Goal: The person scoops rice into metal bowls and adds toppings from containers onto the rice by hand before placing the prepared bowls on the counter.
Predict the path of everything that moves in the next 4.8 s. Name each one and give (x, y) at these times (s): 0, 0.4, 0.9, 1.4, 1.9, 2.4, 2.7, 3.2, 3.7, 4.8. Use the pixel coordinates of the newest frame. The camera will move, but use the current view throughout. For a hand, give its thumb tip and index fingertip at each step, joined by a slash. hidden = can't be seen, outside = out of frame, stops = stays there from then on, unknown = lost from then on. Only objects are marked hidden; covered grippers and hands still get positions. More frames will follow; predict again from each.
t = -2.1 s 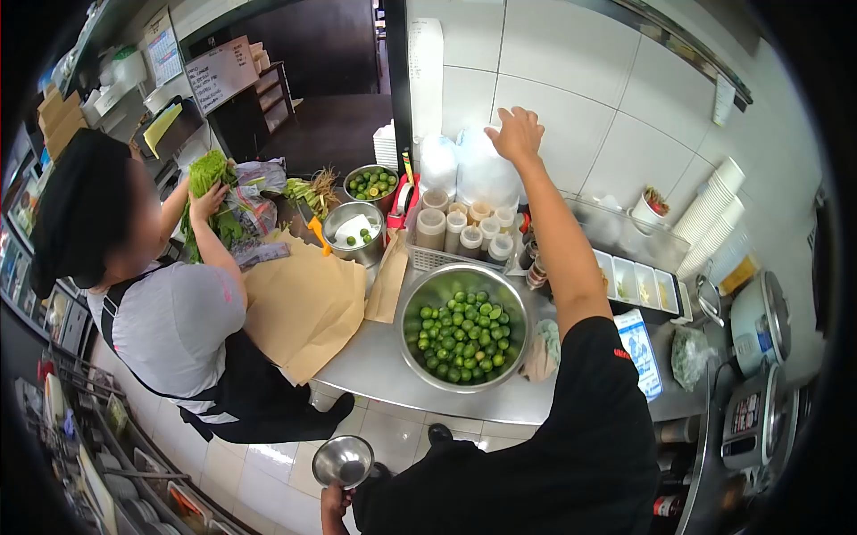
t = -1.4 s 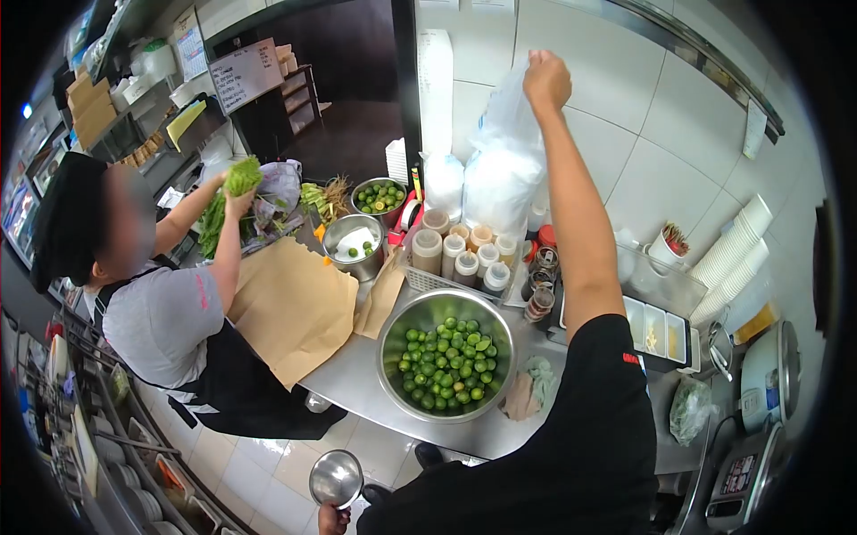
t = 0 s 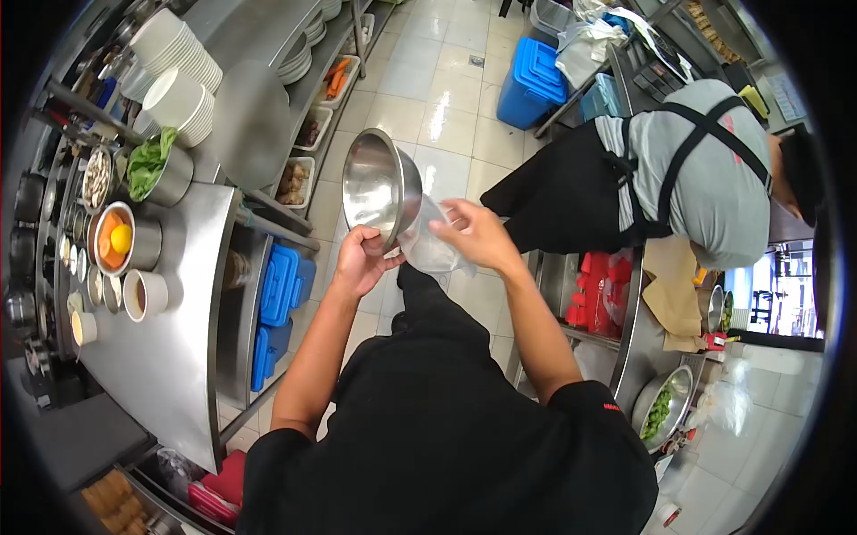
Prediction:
small steel bowl: (380, 190) (369, 94) (457, 42) outside outside outside outside outside outside outside
clear plastic bag: (434, 241) (418, 137) (389, 59) (450, 4) outside outside outside (680, 3) (684, 19) (690, 29)
left hand: (377, 229)/(372, 244) (355, 119)/(362, 124) (426, 39)/(427, 46) outside outside outside outside outside outside outside
right hand: (441, 221)/(443, 212) (454, 89)/(464, 79) (475, 41)/(453, 37) (497, 1)/outside outside outside outside outside/(685, 4) (693, 14)/(698, 20) (689, 23)/(697, 32)

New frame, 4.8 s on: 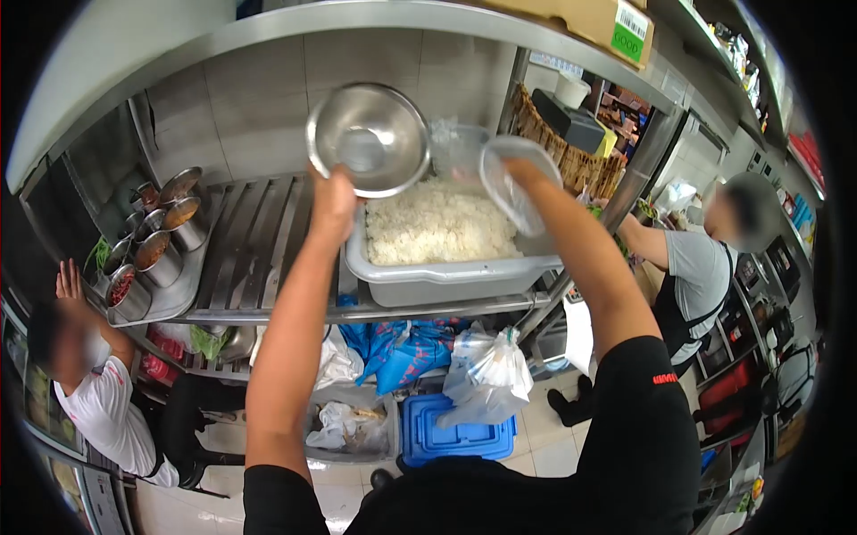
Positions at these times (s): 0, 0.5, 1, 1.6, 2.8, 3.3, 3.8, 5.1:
small steel bowl: (368, 139) (391, 151) (391, 157) (402, 170) (417, 175) (395, 160) (390, 158) (409, 183)
clear plastic bag: (502, 181) (493, 208) (486, 226) (492, 239) (540, 155) (495, 202) (492, 220) (460, 194)
left hand: (348, 168)/(346, 154) (368, 171)/(351, 154) (368, 173)/(353, 156) (383, 173)/(360, 150) (384, 166)/(403, 177) (360, 160)/(386, 161) (356, 158)/(364, 162) (390, 166)/(379, 165)
right hand: (500, 178)/(506, 168) (455, 211)/(457, 201) (447, 243)/(437, 235) (467, 248)/(449, 237) (593, 115)/(527, 98) (469, 197)/(479, 194) (458, 200)/(449, 197) (421, 163)/(423, 171)

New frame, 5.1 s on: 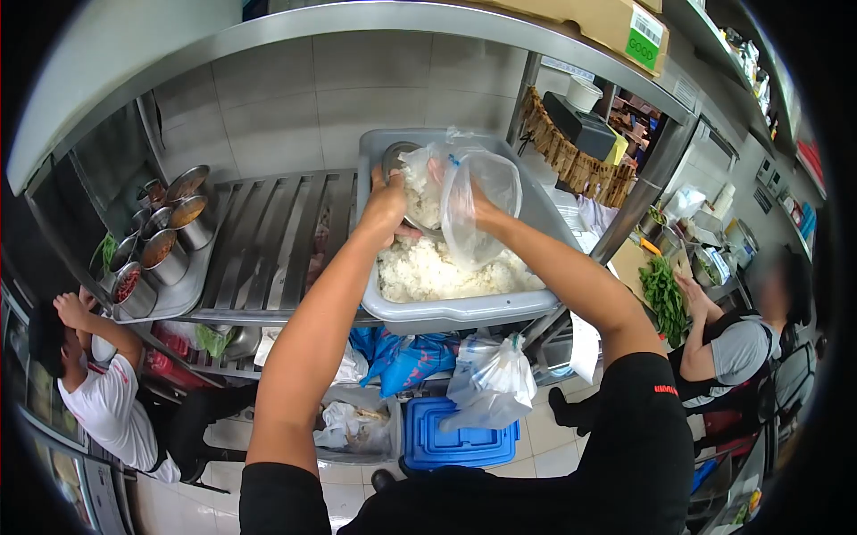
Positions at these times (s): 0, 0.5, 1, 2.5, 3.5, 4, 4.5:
small steel bowl: (416, 189) (420, 175) (415, 173) (424, 181) (433, 188) (332, 189) outside
clear plastic bag: (469, 201) (506, 153) (504, 182) (502, 173) (534, 151) (534, 237) hidden
left hand: (397, 171)/(387, 169) (388, 167)/(406, 172) (383, 165)/(407, 171) (389, 167)/(398, 168) (397, 174)/(413, 182) (273, 192)/(315, 179) unknown
right hand: (429, 169)/(431, 176) (528, 103)/(490, 108) (477, 165)/(465, 157) (476, 138)/(472, 136) (561, 110)/(526, 108) (529, 221)/(524, 221) unknown

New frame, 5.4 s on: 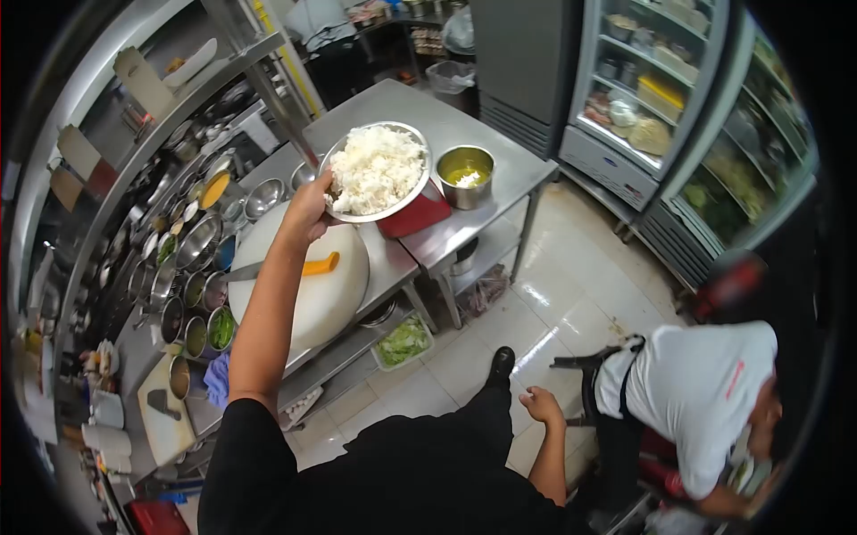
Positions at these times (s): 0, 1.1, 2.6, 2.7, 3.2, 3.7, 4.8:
small steel bowl: (375, 171) (356, 189) (365, 180) (369, 178) (370, 172) (365, 167) outside
steel pot of yellow oil: (465, 177) (463, 170) (485, 161) (485, 161) (485, 161) (485, 161) hidden
red kitchen scale with red plate top: (412, 210) (412, 210) (405, 193) (411, 196) (411, 233) (411, 219) hidden
left hand: (332, 173)/(351, 180) (335, 187)/(340, 190) (339, 182)/(343, 182) (338, 185)/(342, 185) (341, 191)/(345, 188) (334, 190)/(337, 186) (585, 533)/(595, 532)
right hand: (521, 398)/(530, 390) (487, 148)/(490, 150) (418, 141)/(412, 142) (415, 140)/(404, 147) (417, 182)/(414, 180) (398, 234)/(416, 186) outside

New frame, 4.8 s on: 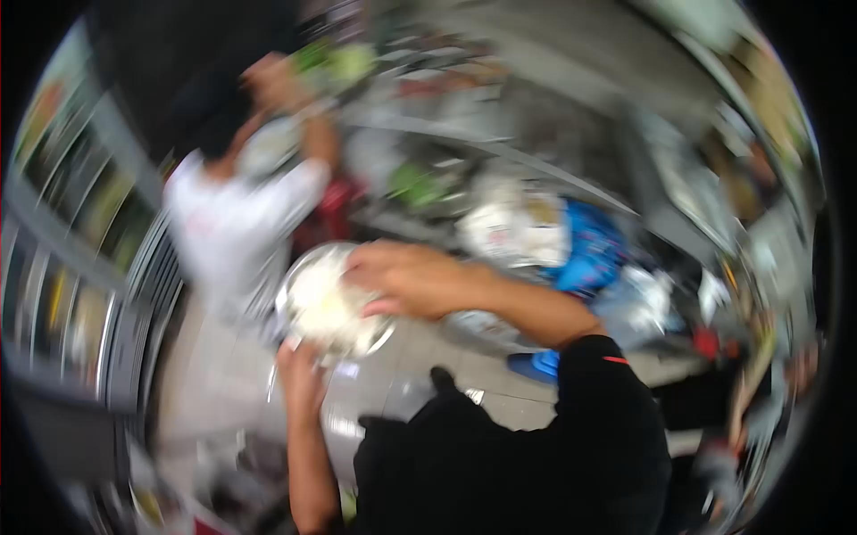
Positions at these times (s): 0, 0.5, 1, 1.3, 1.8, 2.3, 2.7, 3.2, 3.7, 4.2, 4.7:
small steel bowl: (335, 301) (547, 158) (652, 119) (675, 128) (696, 144) (697, 152) (699, 156) (688, 138) (684, 143) (690, 149) (665, 124)
clear plastic bag: hidden (724, 201) (707, 201) (728, 187) (745, 178) (712, 170) (744, 173) (703, 200) stops
left hand: (314, 344)/(314, 329) (523, 179)/(519, 159) (633, 115)/(633, 113) (659, 123)/(658, 122) (685, 139)/(682, 137) (693, 156)/(690, 155) (686, 150)/(685, 151) (676, 135)/(675, 135) (669, 140)/(670, 137) (680, 146)/(676, 139) (652, 124)/(647, 121)
right hand: (375, 303)/(355, 274) (744, 188)/(742, 189) (701, 203)/(698, 204) (731, 181)/(719, 176) (743, 172)/(740, 165) (704, 165)/(706, 150) (748, 159)/(742, 156) (710, 194)/(708, 195) (712, 140)/(710, 131) (700, 142)/(702, 133) (691, 164)/(694, 159)

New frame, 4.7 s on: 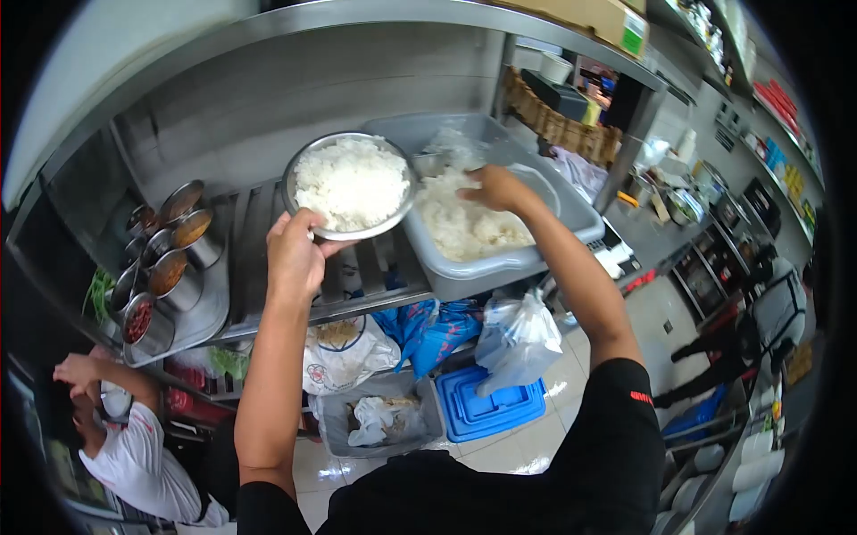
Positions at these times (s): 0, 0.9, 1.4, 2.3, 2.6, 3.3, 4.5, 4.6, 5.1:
small steel bowl: (351, 185) (289, 511) outside outside outside outside outside outside outside
left hand: (319, 215)/(321, 205) (295, 527)/(293, 520) outside outside outside outside outside outside outside
right hand: (468, 171)/(473, 157) (284, 501)/(274, 496) outside outside outside outside unknown

